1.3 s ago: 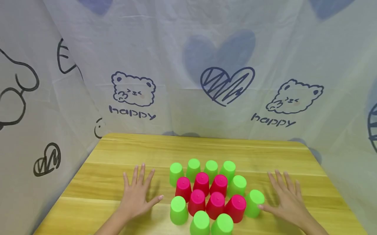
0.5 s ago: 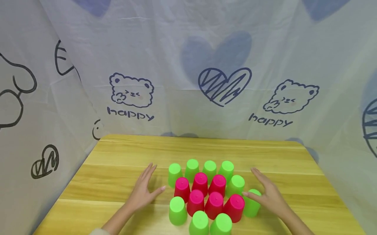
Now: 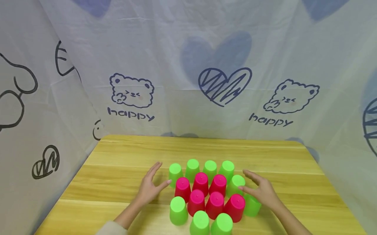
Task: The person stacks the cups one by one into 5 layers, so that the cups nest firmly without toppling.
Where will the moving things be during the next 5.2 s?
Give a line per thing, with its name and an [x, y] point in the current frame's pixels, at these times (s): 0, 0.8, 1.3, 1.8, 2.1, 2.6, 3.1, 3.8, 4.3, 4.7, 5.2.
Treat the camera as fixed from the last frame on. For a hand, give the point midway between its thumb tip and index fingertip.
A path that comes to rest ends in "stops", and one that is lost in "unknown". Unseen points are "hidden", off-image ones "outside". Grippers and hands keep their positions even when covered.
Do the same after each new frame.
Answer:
green plastic cup: [175, 174] [175, 173] [175, 174] [175, 174] [175, 173] [176, 168] [176, 162] [181, 154] [186, 154] stops
green plastic cup: [236, 185] [236, 185] [236, 185] [237, 185] [237, 184] [239, 183] [240, 182] [243, 181] [245, 178] [248, 168] [246, 154]
left hand: [166, 169] [172, 168] [174, 167] [175, 168] [176, 167] [176, 161] [175, 155] [179, 148] [185, 147] stops
right hand: [237, 175] [235, 178] [234, 179] [234, 179] [235, 177] [237, 175] [239, 173] [242, 173] [245, 169] [248, 160] [245, 147]

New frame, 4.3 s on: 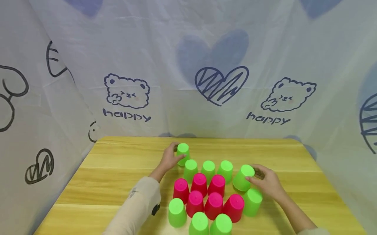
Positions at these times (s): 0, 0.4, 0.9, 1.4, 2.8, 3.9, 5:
green plastic cup: [243, 178] [246, 167] [243, 154] [235, 150] [214, 143] [203, 151] [201, 155]
left hand: [182, 148] [182, 148] [183, 148] [184, 149] [184, 158] [190, 162] [191, 164]
right hand: [243, 169] [246, 159] [243, 146] [236, 142] [214, 137] [202, 144] [200, 147]

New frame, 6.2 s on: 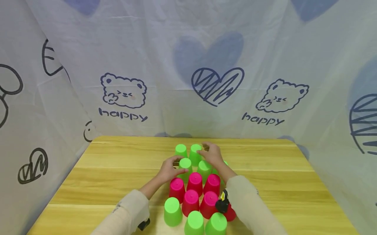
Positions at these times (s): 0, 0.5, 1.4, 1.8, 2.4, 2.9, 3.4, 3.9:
green plastic cup: [185, 169] [185, 166] [186, 159] [189, 155] [195, 149] [203, 144] [209, 145] [210, 149]
green plastic cup: [226, 165] [226, 165] [226, 165] [226, 165] [223, 173] stops
left hand: [185, 161] [185, 157] [186, 151] [189, 147] [195, 141] [201, 136] [208, 137] [209, 142]
right hand: [198, 145] [204, 145] [213, 155] [216, 158] [218, 162] stops

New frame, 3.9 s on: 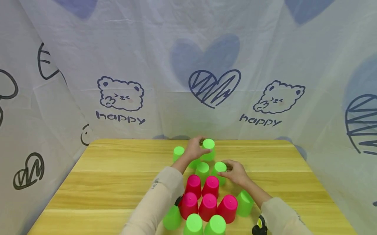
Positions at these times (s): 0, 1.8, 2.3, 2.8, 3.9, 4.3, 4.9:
green plastic cup: [208, 150] [211, 158] stops
green plastic cup: [219, 172] [219, 174] [220, 172] [223, 166] [226, 159] stops
left hand: [207, 144] [206, 149] [206, 144] [196, 145] [180, 165] [171, 171] [164, 184]
right hand: [217, 166] [217, 167] [218, 164] [222, 157] [225, 150] stops

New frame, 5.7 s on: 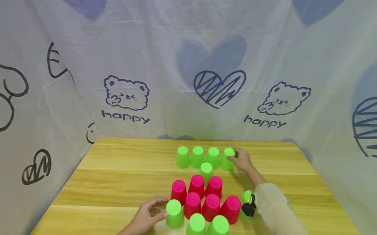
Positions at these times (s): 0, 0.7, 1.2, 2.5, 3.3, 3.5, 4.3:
green plastic cup: [174, 214] [175, 214] [174, 215] [173, 213] [171, 211] [170, 211] [164, 208]
left hand: [169, 201] [172, 207] [174, 207] [173, 204] [171, 202] [170, 202] [164, 199]
right hand: [226, 151] [226, 150] [227, 148] [216, 158] [207, 165] stops

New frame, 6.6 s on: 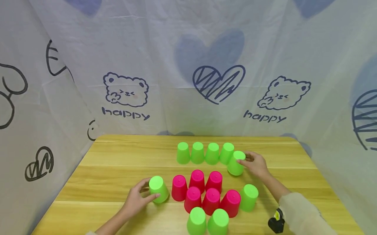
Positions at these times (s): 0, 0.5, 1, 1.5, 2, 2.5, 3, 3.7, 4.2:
green plastic cup: [158, 189] [157, 182] [157, 177] [157, 177] [158, 176] [159, 175] [160, 171] [166, 165] [169, 162]
green plastic cup: [236, 163] [239, 161] [243, 159] [243, 158] [242, 155] stops
left hand: [158, 182] [157, 176] [156, 171] [156, 172] [158, 171] [158, 169] [160, 165] [165, 160] [168, 157]
right hand: [236, 155] [239, 153] [242, 151] [242, 150] [241, 148] [242, 148] [248, 149] [250, 155] [250, 161]

